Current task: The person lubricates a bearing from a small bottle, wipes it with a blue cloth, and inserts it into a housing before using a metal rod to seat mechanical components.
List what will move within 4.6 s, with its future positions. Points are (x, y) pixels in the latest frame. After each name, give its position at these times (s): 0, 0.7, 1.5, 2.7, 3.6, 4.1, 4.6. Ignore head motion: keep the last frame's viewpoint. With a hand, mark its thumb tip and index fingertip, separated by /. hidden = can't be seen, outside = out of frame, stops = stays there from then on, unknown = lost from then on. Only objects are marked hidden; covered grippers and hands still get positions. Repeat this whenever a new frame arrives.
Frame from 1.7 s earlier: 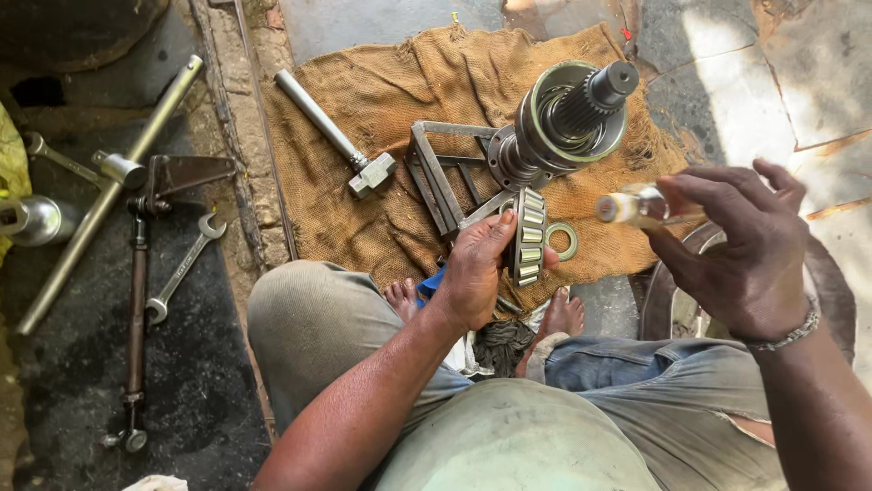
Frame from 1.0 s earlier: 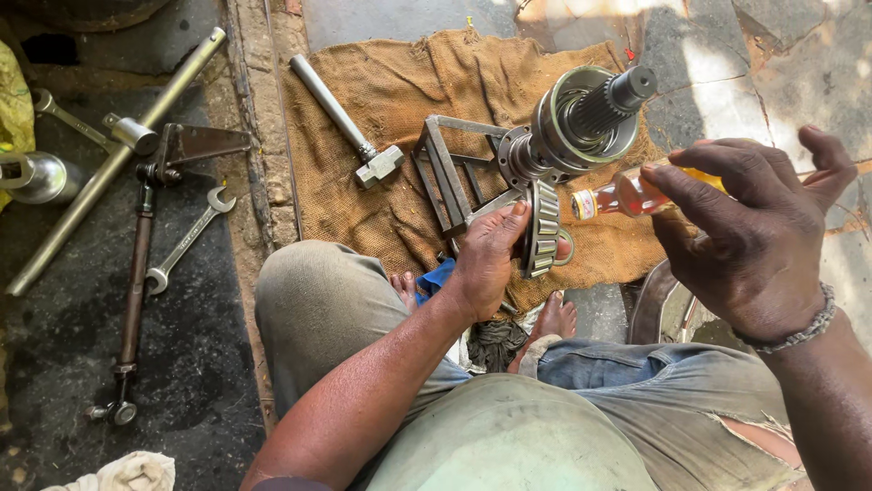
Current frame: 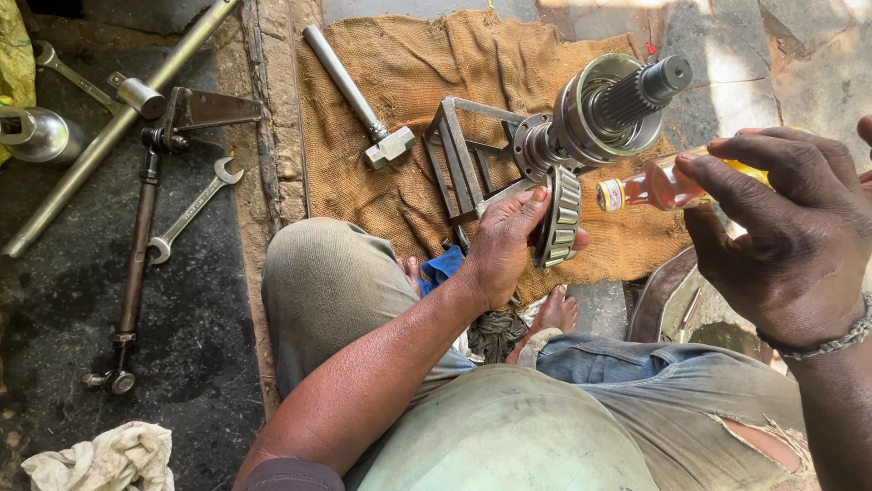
tapered roller bearing: (560, 217) (560, 216) (557, 221) (555, 232) (551, 225) (548, 224) (539, 214)
small clear oil bottle: (673, 181) (671, 179) (673, 178) (682, 173) (679, 173) (655, 183) (648, 190)
left hand: (540, 190)/(571, 205) (540, 189)/(571, 204) (539, 190)/(568, 217) (526, 186)/(560, 212) (516, 178)/(559, 210) (516, 179)/(558, 204) (505, 174)/(544, 190)
right hand: (699, 212)/(687, 163) (699, 210)/(683, 161) (697, 206)/(687, 165) (708, 205)/(697, 169) (696, 203)/(684, 165) (672, 208)/(650, 171) (668, 216)/(645, 183)

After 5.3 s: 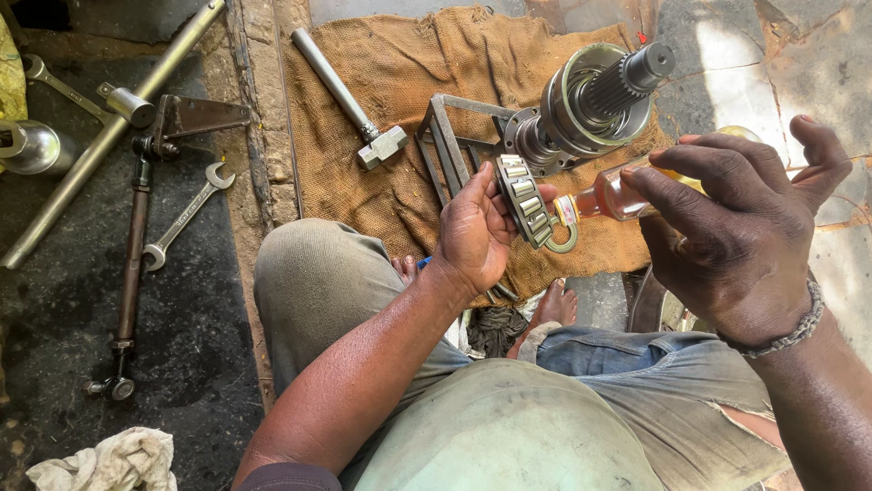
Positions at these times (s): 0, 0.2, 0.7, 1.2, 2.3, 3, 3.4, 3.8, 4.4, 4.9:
tapered roller bearing: (525, 202) (520, 197) (512, 191) (502, 186) (502, 189) (522, 203) (533, 215) (538, 222) (543, 230) (544, 232)
small clear oil bottle: (635, 188) (634, 189) (636, 192) (641, 193) (649, 191) (667, 180) (683, 174) (686, 171) (680, 171) (678, 170)
left hand: (482, 165)/(525, 170) (477, 160)/(524, 167) (459, 157)/(509, 159) (442, 160)/(495, 163) (435, 158)/(492, 166) (427, 142)/(504, 191) (439, 149)/(518, 207) (449, 154)/(521, 216) (464, 162)/(531, 227) (471, 165)/(533, 232)
right hand: (654, 214)/(628, 180) (655, 217)/(629, 184) (654, 221)/(629, 187) (652, 219)/(635, 187) (662, 212)/(645, 181) (682, 202)/(670, 169) (699, 194)/(687, 165) (706, 193)/(694, 164) stops

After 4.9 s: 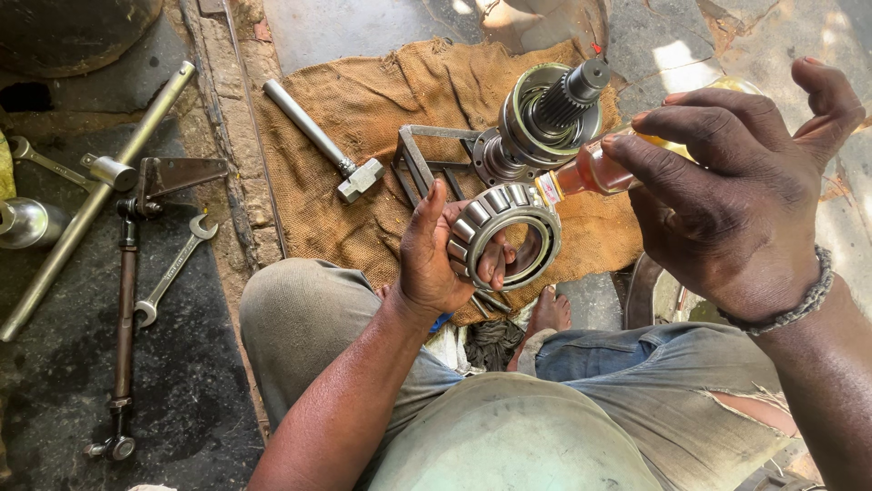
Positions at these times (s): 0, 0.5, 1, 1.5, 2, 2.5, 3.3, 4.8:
tapered roller bearing: (504, 237) (503, 231) (497, 223) (494, 218) (483, 212) (472, 206) (472, 207) (532, 233)
small clear oil bottle: (613, 164) (585, 166) (575, 175) (576, 186) (575, 196) (574, 204) (549, 228) (516, 249)
left hand: (425, 183)/(495, 238) (438, 179)/(512, 215) (435, 173)/(510, 203) (428, 173)/(505, 196) (409, 168)/(487, 186) (388, 171)/(474, 186) (384, 173)/(460, 183) (524, 216)/(519, 250)
right hand: (648, 178)/(618, 157) (610, 185)/(581, 161) (601, 202)/(566, 174) (599, 217)/(564, 186) (595, 219)/(560, 190) (595, 221)/(565, 197) (561, 244)/(574, 207) (579, 231)/(574, 200)

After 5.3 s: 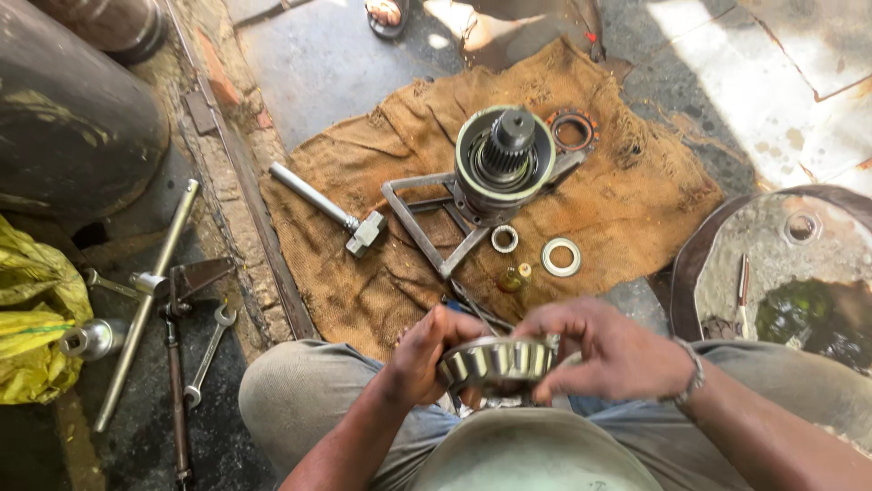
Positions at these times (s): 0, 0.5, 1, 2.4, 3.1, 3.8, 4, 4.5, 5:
tapered roller bearing: (497, 366) (564, 119) (543, 120) (518, 150) stops
left hand: (429, 309)/(497, 363) (396, 125)/(434, 118) (513, 195)/(486, 94) (516, 201)/(488, 113) (512, 209)/(485, 119) stops
right hand: (535, 401)/(509, 360) (582, 162)/(579, 116) (555, 167)/(550, 136) (524, 201)/(567, 108) (525, 199)/(560, 114) (526, 202)/(555, 118) (530, 205)/(549, 125) (528, 206)/(546, 123) (528, 206)/(547, 133)

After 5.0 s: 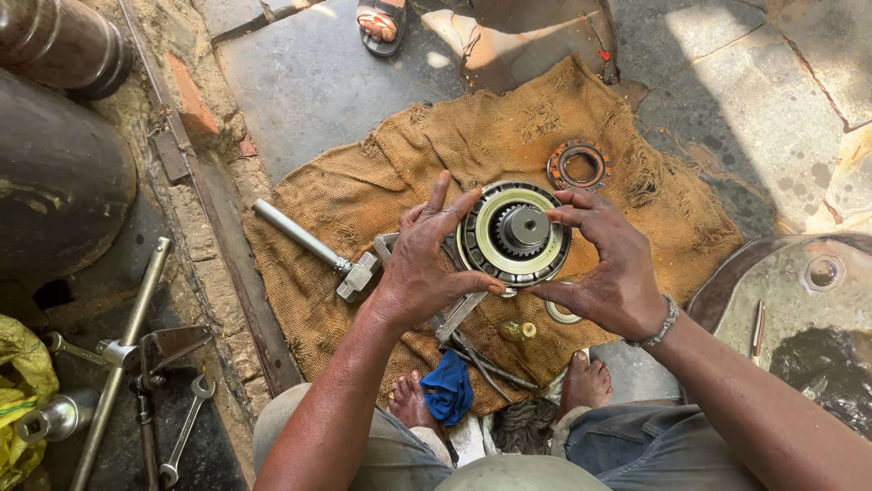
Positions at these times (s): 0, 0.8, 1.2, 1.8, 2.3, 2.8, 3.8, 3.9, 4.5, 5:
left hand: (503, 298)/(475, 187) (498, 299)/(488, 199) (502, 286)/(487, 200) (493, 236)/(466, 188) (479, 227)/(458, 198) (481, 228)/(450, 202) (479, 222)/(443, 204) (480, 219)/(445, 200) (498, 262)/(449, 200) (477, 224)/(441, 200)
right hand: (528, 293)/(549, 213) (529, 294)/(551, 214) (538, 277)/(553, 211) (559, 225)/(549, 194) (547, 209)/(537, 195) (541, 202)/(526, 191) (536, 201)/(531, 180) (536, 199)/(532, 178) (553, 247)/(537, 182) (551, 220)/(533, 185)

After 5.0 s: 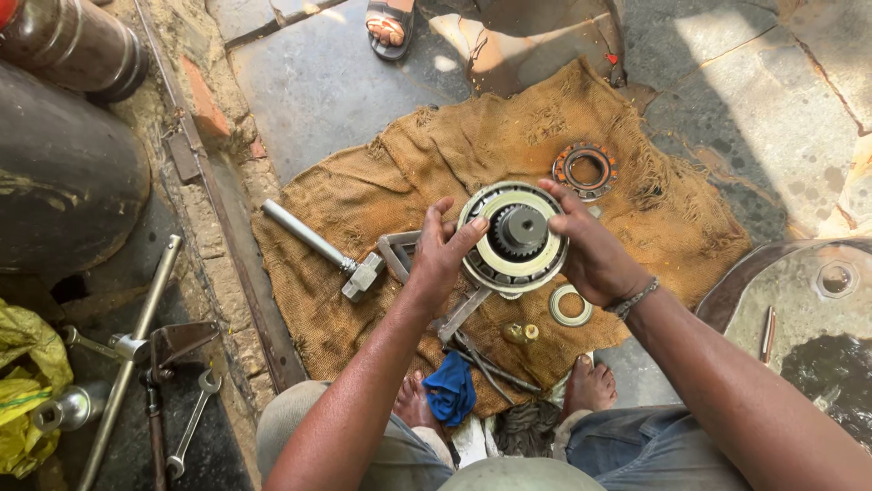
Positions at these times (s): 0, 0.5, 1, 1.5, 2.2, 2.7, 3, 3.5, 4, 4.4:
blue cloth: (450, 389) (450, 389) (450, 389) (443, 391) (380, 417) (402, 451) (413, 446) (445, 393) (445, 383) (439, 405)
left hand: (482, 225)/(449, 201) (487, 217)/(454, 199) (413, 220)/(417, 216) (377, 317)/(389, 311) (370, 366)/(384, 349) (420, 367)/(423, 347) (438, 399)/(430, 368) (473, 370)/(479, 371) (472, 371)/(471, 377) (458, 362)/(463, 371)
right hand: (556, 222)/(540, 186) (534, 208)/(527, 183) (600, 197)/(588, 203) (461, 400)/(433, 392) (415, 431)/(394, 396) (623, 371)/(624, 348) (536, 413)/(514, 392) (506, 374)/(501, 340) (496, 366)/(497, 353) (499, 382)/(497, 367)

